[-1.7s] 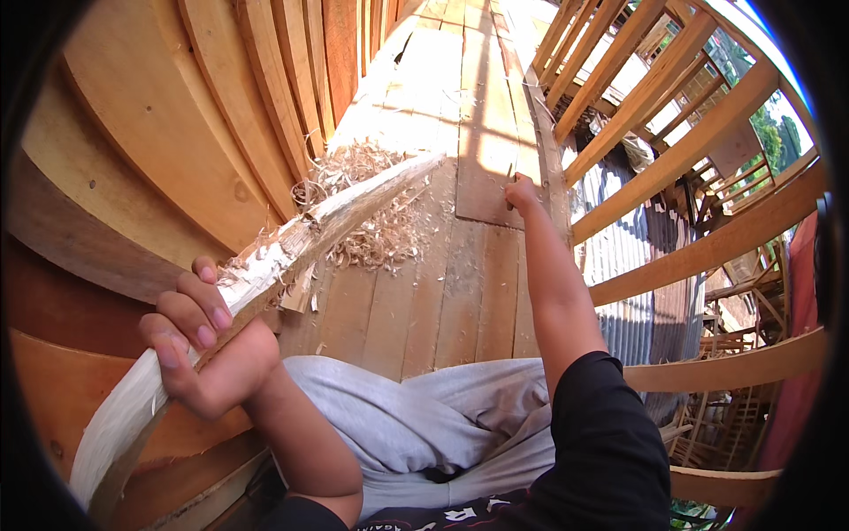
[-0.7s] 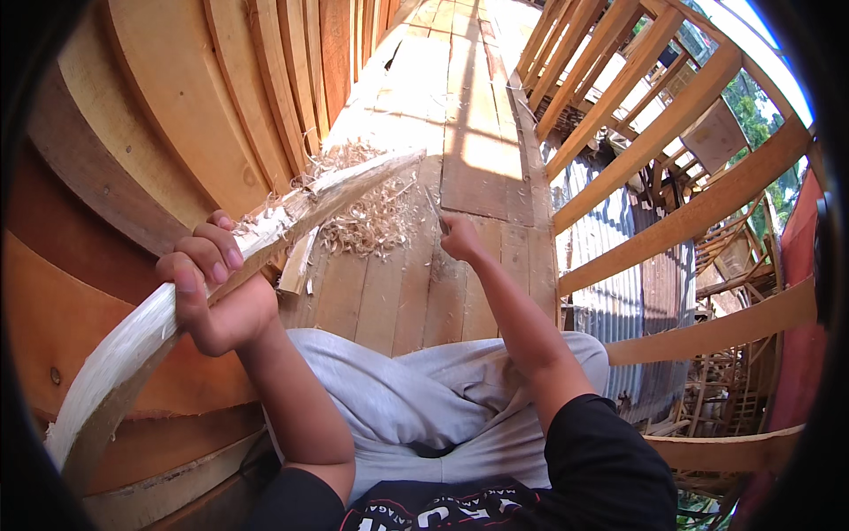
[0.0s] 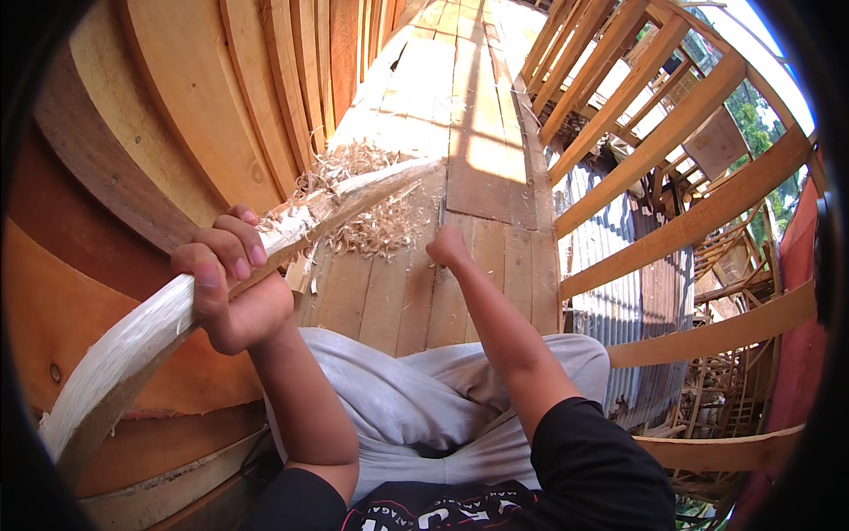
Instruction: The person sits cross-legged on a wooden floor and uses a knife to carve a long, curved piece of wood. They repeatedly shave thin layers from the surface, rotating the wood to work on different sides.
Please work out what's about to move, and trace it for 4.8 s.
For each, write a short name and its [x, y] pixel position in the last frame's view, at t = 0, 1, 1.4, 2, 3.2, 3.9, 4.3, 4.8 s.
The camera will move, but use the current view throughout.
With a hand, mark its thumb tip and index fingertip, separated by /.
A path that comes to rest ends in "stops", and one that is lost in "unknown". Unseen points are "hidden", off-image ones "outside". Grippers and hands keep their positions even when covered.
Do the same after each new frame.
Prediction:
long curved piece of wood: [279, 235] [288, 241] [287, 246] [293, 245] [321, 242] [406, 242] [342, 245] [332, 242]
carving knife: [440, 223] [434, 246] [431, 266] [407, 270] [497, 237] [464, 215] [449, 219] [424, 220]
left hand: [205, 266]/[221, 281] [208, 271]/[224, 284] [208, 273]/[224, 286] [214, 269]/[229, 282] [246, 281]/[253, 290] [330, 324]/[348, 244] [226, 276]/[255, 267] [296, 229]/[281, 217]
right hand: [437, 241]/[439, 239] [417, 277]/[422, 262] [404, 291]/[417, 273] [394, 297]/[412, 269] [491, 254]/[493, 253] [470, 238]/[469, 236] [460, 239]/[458, 238] [439, 235]/[440, 261]

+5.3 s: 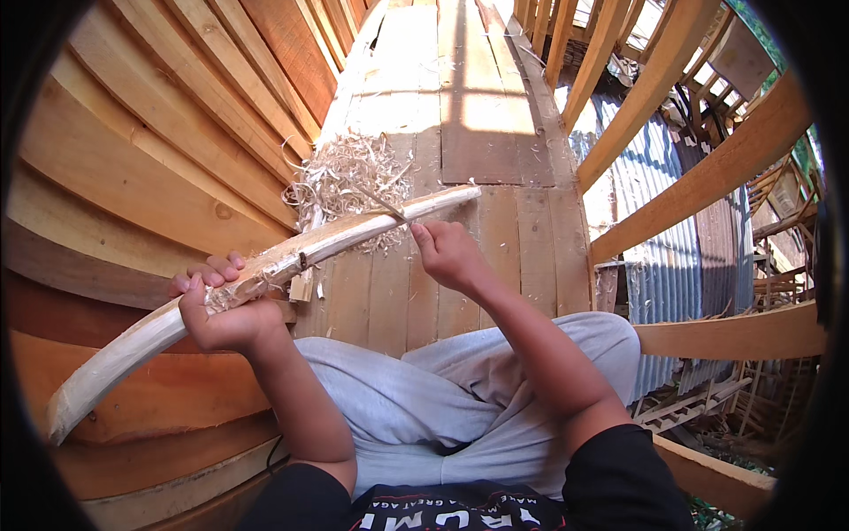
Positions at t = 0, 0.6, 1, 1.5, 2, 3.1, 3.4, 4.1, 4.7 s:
long curved piece of wood: [245, 281] [241, 282] [242, 282] [241, 281] [243, 285] [242, 279] [243, 269] [269, 220] [292, 187]
carving knife: [398, 215] [420, 201] [409, 203] [414, 201] [415, 203] [442, 193] [458, 187] [374, 187] [383, 169]
left hand: [194, 280]/[195, 287] [198, 274]/[203, 279] [196, 280]/[204, 283] [196, 277]/[205, 281] [198, 283]/[206, 285] [196, 274]/[202, 279] [197, 260]/[204, 259] [284, 422]/[285, 409] [311, 530]/[300, 503]
right hand: [417, 225]/[430, 246] [435, 208]/[442, 230] [422, 208]/[437, 235] [427, 211]/[438, 238] [427, 214]/[441, 240] [452, 205]/[459, 229] [464, 197]/[473, 217] [366, 201]/[374, 189] [371, 191]/[380, 175]

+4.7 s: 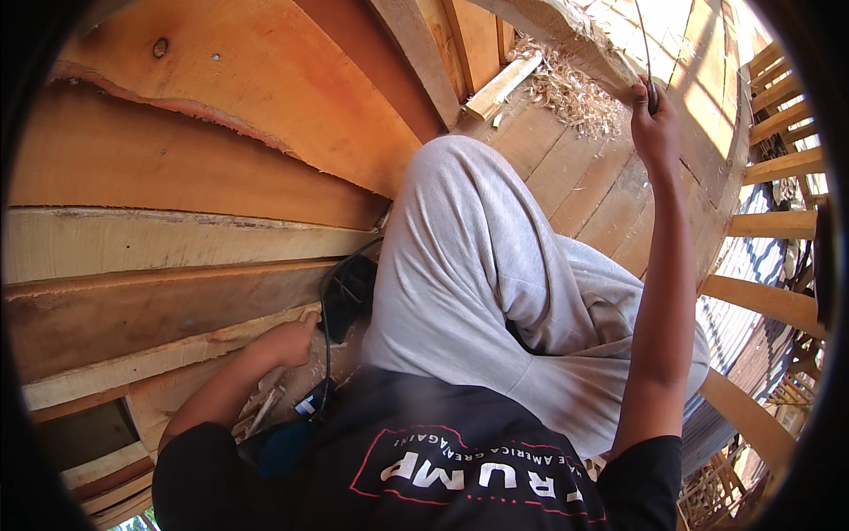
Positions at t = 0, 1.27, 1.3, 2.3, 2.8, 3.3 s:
long curved piece of wood: [557, 20] [575, 26] [574, 26] [535, 41] [649, 14] outside
carving knife: [650, 77] [654, 76] [653, 76] [631, 81] hidden hidden
left hand: [307, 354]/[312, 318] [339, 336]/[329, 287] [339, 335]/[331, 286] [592, 85]/[514, 19] [697, 72]/[635, 8] [668, 55]/outside
right hand: [634, 83]/[637, 78] [638, 83]/[642, 76] [638, 82]/[642, 75] [627, 93]/[629, 89] [677, 120]/[676, 108] [667, 112]/[666, 112]

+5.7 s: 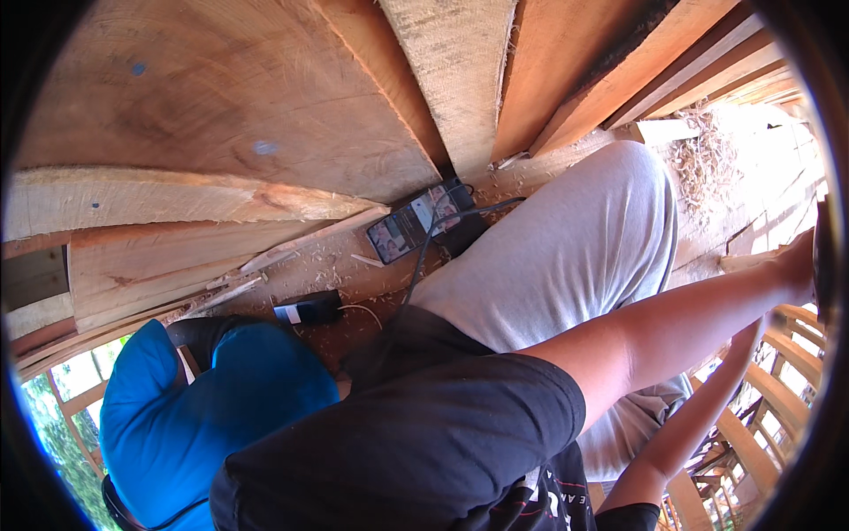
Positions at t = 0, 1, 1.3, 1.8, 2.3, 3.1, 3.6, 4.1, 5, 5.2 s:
long curved piece of wood: hidden hidden hidden hidden [815, 204] [803, 171] [796, 153] [800, 179] [797, 165] [800, 171]
carving knife: hidden [747, 316] [755, 306] [767, 273] [739, 255] [743, 228] [747, 225] [744, 228] [742, 226] [747, 231]
right hand: [761, 294]/[762, 285] [764, 302]/[758, 291] [762, 300]/[759, 291] [758, 287]/[754, 277] [741, 269]/[730, 266] [743, 247]/[723, 254] [747, 246]/[726, 256] [747, 247]/[726, 255] [739, 245]/[723, 255] [744, 249]/[730, 254]

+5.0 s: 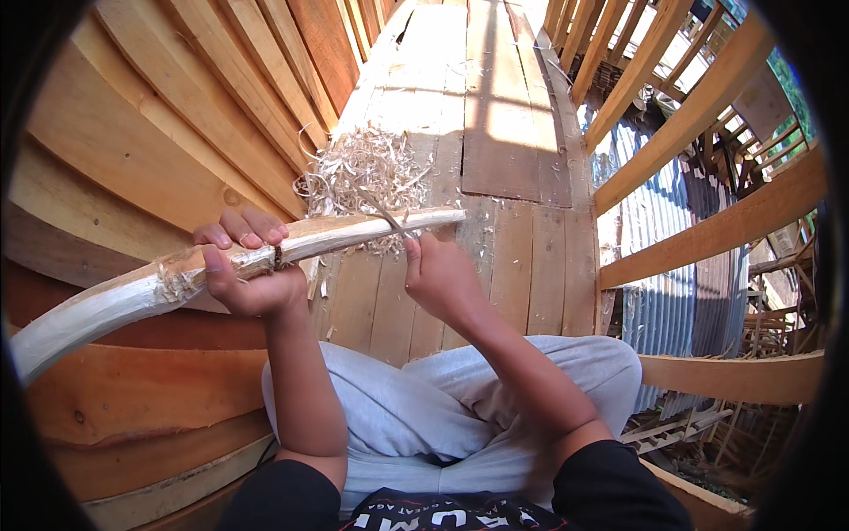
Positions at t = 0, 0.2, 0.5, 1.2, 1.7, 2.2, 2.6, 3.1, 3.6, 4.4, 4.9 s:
carving knife: [395, 224] [408, 213] [398, 226] [395, 225] [410, 212] [366, 233] [410, 217] [460, 214] [415, 220] [444, 217] [466, 218]
right hand: [413, 240]/[424, 261] [423, 228]/[430, 245] [412, 238]/[424, 257] [407, 242]/[419, 256] [423, 232]/[434, 245] [401, 253]/[415, 260] [409, 244]/[422, 249] [458, 234]/[464, 247] [433, 231]/[440, 248] [449, 230]/[454, 246] [463, 230]/[468, 248]

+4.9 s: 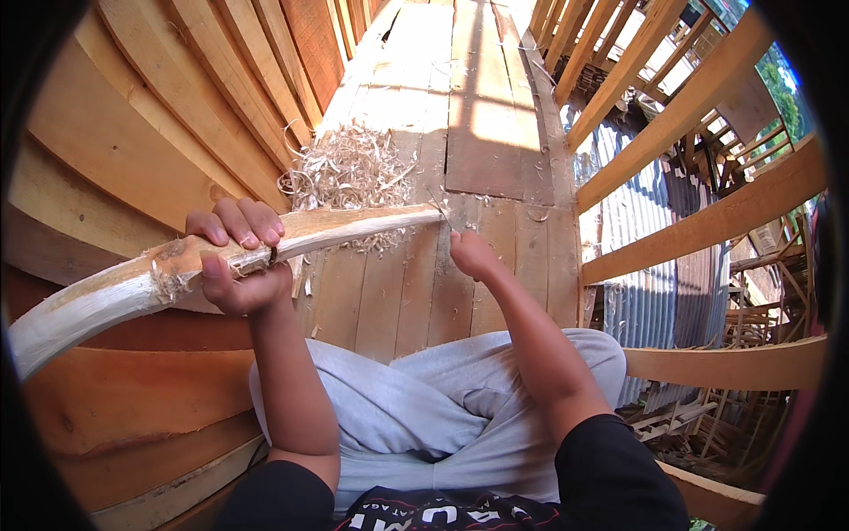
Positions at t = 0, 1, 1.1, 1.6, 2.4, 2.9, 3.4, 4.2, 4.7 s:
long curved piece of wood: [206, 260] [200, 255] [199, 251] [199, 266] [246, 183] [422, 67] [358, 85] [210, 248] [194, 244]
carving knife: [446, 218] [375, 220] [400, 211] [386, 217] [385, 199] [456, 190] [437, 195] [432, 216] [385, 209]
left hand: [205, 259]/[222, 236] [185, 233]/[208, 236] [186, 225]/[209, 229] [192, 243]/[213, 236] [298, 156]/[275, 152] [464, 59]/[439, 70] [428, 71]/[403, 87] [216, 224]/[232, 224] [189, 205]/[215, 219]
right hand: [443, 229]/[448, 247] [393, 233]/[401, 246] [409, 226]/[415, 240] [400, 232]/[411, 246] [408, 215]/[408, 230] [449, 193]/[442, 217] [442, 197]/[430, 210] [426, 221]/[427, 236] [398, 223]/[405, 239]

